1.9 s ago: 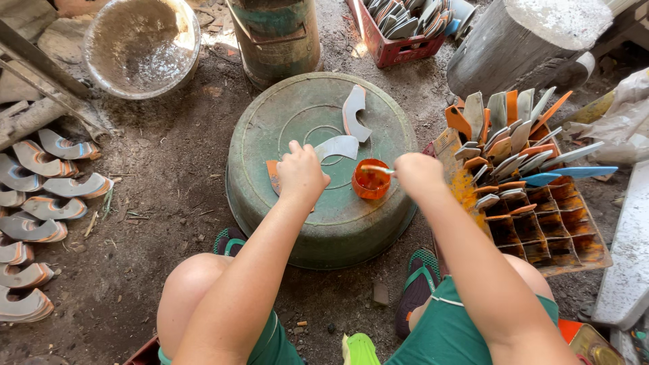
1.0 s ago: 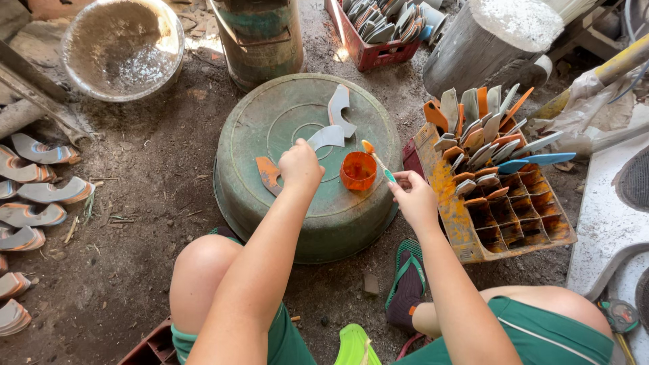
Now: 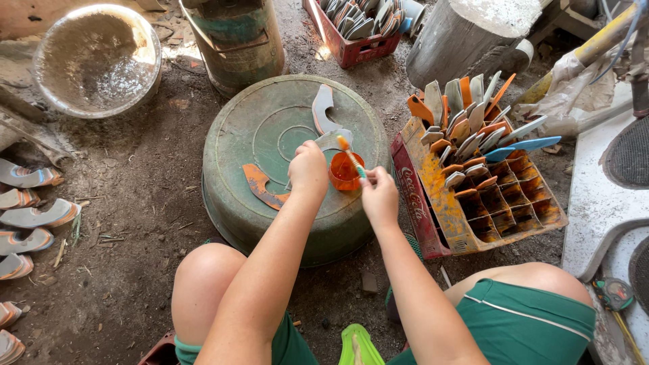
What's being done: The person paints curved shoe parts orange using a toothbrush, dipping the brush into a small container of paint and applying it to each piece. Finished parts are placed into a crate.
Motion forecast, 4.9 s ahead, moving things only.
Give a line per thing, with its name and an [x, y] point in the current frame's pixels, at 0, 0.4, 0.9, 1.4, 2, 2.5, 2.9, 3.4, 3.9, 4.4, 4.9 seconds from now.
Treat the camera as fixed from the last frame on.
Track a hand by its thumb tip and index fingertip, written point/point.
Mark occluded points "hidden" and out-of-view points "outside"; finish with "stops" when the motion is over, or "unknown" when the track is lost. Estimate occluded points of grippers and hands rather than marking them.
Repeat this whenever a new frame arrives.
green and white toothbrush: [354, 160] [351, 154] [354, 162] [366, 155] [336, 163] [380, 130] [364, 132] [357, 137] [351, 161] [378, 153] [374, 168]
grey curved shoe part: [330, 140] [329, 140] [325, 136] [332, 137] [327, 138] [317, 133] [290, 119] [309, 177] [317, 188] [327, 188] [341, 196]
left hand: [310, 168]/[301, 155] [309, 166]/[302, 154] [308, 164]/[299, 151] [314, 167]/[303, 153] [315, 170]/[299, 151] [308, 166]/[291, 146] [295, 153]/[269, 143] [289, 178]/[319, 176] [300, 188]/[330, 189] [305, 185]/[339, 189] [321, 191]/[354, 198]
right hand: [361, 178]/[366, 175] [356, 171]/[360, 169] [362, 179]/[367, 178] [372, 174]/[378, 172] [349, 180]/[353, 176] [397, 148]/[398, 143] [382, 146]/[376, 148] [378, 138]/[376, 134] [365, 156]/[368, 157] [399, 158]/[394, 154] [392, 159]/[388, 154]

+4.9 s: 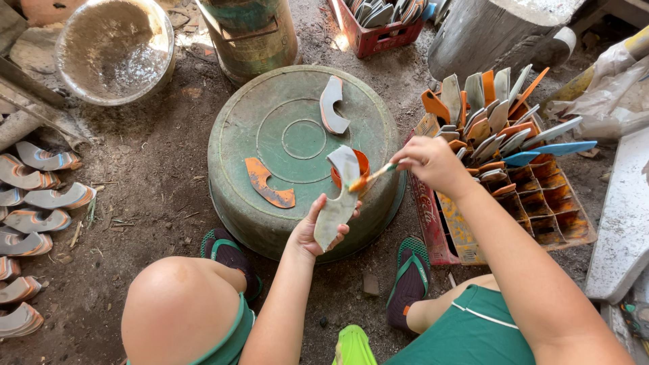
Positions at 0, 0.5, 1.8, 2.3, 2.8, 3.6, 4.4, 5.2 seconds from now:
green and white toothbrush: [378, 173] [380, 154] [366, 161] [356, 166] [387, 148] [376, 150] [379, 153] [370, 166]
grey curved shoe part: [343, 200] [352, 207] [331, 195] [318, 194] [320, 190] [339, 197] [333, 197] [328, 186]
left hand: [321, 194]/[357, 203] [330, 200]/[359, 205] [302, 192]/[338, 195] [297, 189]/[329, 192] [296, 186]/[332, 191] [315, 191]/[348, 198] [307, 190]/[342, 197] [311, 182]/[331, 188]
right hand: [398, 164]/[393, 158] [404, 150]/[399, 146] [389, 157]/[385, 154] [370, 157]/[371, 160] [412, 150]/[408, 153] [395, 154]/[392, 152] [399, 154]/[395, 148] [391, 162]/[389, 160]

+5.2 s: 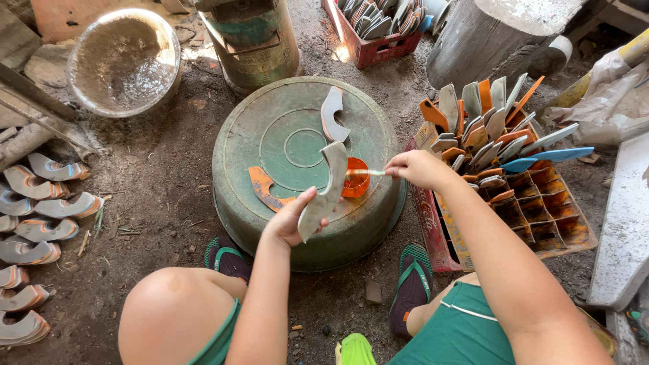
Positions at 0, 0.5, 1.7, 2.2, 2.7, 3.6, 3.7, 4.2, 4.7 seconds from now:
green and white toothbrush: [369, 172] [362, 168] [414, 184] stops
grey curved shoe part: [329, 193] [261, 109] [582, 191] hidden hidden hidden hidden [540, 181] [518, 178]
left hand: [311, 189]/[331, 195] [265, 154]/[233, 125] [548, 161]/[609, 154] [522, 171]/[558, 166] [527, 174]/[559, 164] [529, 176]/[566, 166] [534, 176]/[574, 167] [535, 182]/[579, 162] [510, 169]/[508, 165]
right hand: [389, 169]/[388, 167] [384, 169]/[383, 168] [630, 210]/[636, 202] [558, 192]/[561, 187] [529, 177]/[530, 173] [530, 176]/[529, 168] [531, 173]/[527, 169] [525, 184]/[526, 177] [521, 184]/[523, 177]

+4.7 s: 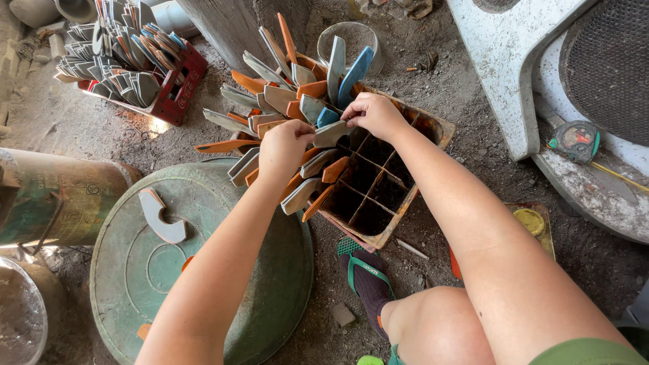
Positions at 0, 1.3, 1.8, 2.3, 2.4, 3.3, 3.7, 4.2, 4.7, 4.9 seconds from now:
green and white toothbrush: [190, 283] [190, 283] [190, 283] [190, 283] [190, 283] [190, 283] [174, 282] [175, 261] [179, 260] [152, 267]
grey curved shoe part: [330, 135] [333, 133] [329, 136] [310, 136] stops
orange curved shoe part: [144, 332] [144, 332] [144, 332] [144, 332] [144, 332] [164, 282] [138, 311] [99, 320] [127, 294] [125, 295]
left hand: [312, 137]/[311, 133] [314, 127]/[308, 117] [304, 125]/[288, 99] outside outside [196, 273]/[195, 265] [157, 315]/[151, 309] [113, 311]/[118, 298] [143, 286]/[146, 274] [140, 287]/[144, 275]
right hand: [349, 127]/[344, 119] [333, 123]/[331, 119] [323, 126]/[318, 117] [242, 99]/[240, 90] [204, 172]/[202, 161] [201, 299]/[201, 281] [194, 271]/[187, 247] [195, 245]/[195, 244] [204, 243]/[207, 242] [178, 248]/[181, 245]

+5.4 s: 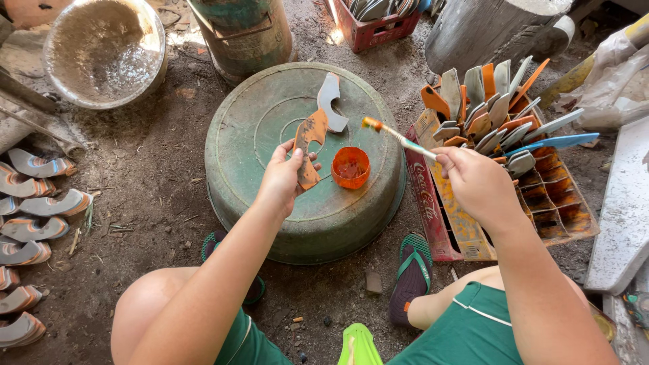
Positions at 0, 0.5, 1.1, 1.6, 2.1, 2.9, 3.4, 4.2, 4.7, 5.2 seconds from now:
green and white toothbrush: [402, 139] [379, 175] [372, 169] [373, 150] [381, 150] [368, 157] [378, 149] [384, 142] [386, 141] [392, 133]
orange curved shoe part: [306, 145] [309, 150] [40, 229] [309, 160] [336, 144] [325, 151] [328, 149] [328, 147] [328, 151] [334, 159]
left hand: [298, 150]/[300, 141] [302, 162]/[302, 147] [14, 210]/[25, 195] [302, 179]/[300, 162] [325, 166]/[329, 147] [313, 168]/[319, 152] [312, 166]/[318, 160] [309, 162]/[315, 157] [307, 160]/[313, 156] [320, 164]/[327, 157]
right hand: [445, 161]/[437, 156] [399, 186]/[390, 191] [390, 181]/[387, 184] [392, 173]/[391, 166] [392, 171]/[392, 164] [389, 166]/[390, 161] [386, 170]/[387, 164] [396, 158]/[396, 153] [394, 158]/[395, 153] [401, 151]/[401, 147]

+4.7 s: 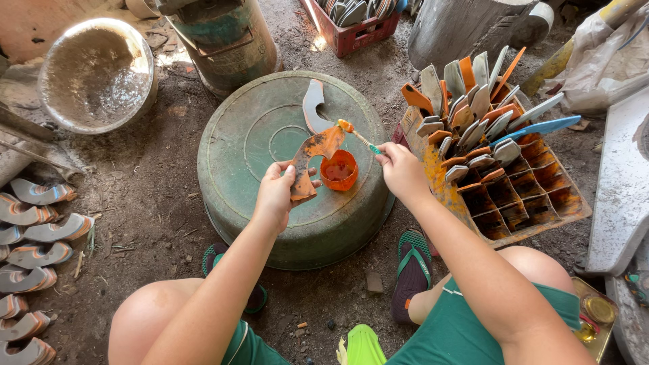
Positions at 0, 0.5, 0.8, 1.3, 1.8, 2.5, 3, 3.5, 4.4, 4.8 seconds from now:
green and white toothbrush: [365, 141] [371, 133] [365, 140] [347, 166] [366, 145] [370, 137] [354, 161] [342, 170] [365, 157] [365, 155]
orange curved shoe part: [309, 155] [315, 162] [315, 155] [320, 159] [328, 162] [331, 164] [287, 156] [308, 155] stops
left hand: [291, 166]/[298, 162] [303, 169]/[311, 161] [297, 191]/[303, 170] [299, 199]/[307, 171] [300, 201]/[312, 176] [302, 203]/[313, 176] [284, 191]/[277, 152] [297, 195]/[299, 161] [295, 200]/[298, 166] [296, 200]/[298, 164]
right hand: [377, 157]/[377, 152] [383, 150]/[383, 145] [380, 155]/[384, 151] [368, 167]/[375, 163] [369, 160]/[377, 161] [380, 148]/[389, 148] [365, 165]/[376, 168] [357, 161]/[357, 162] [380, 166]/[392, 169] [381, 163]/[387, 170]

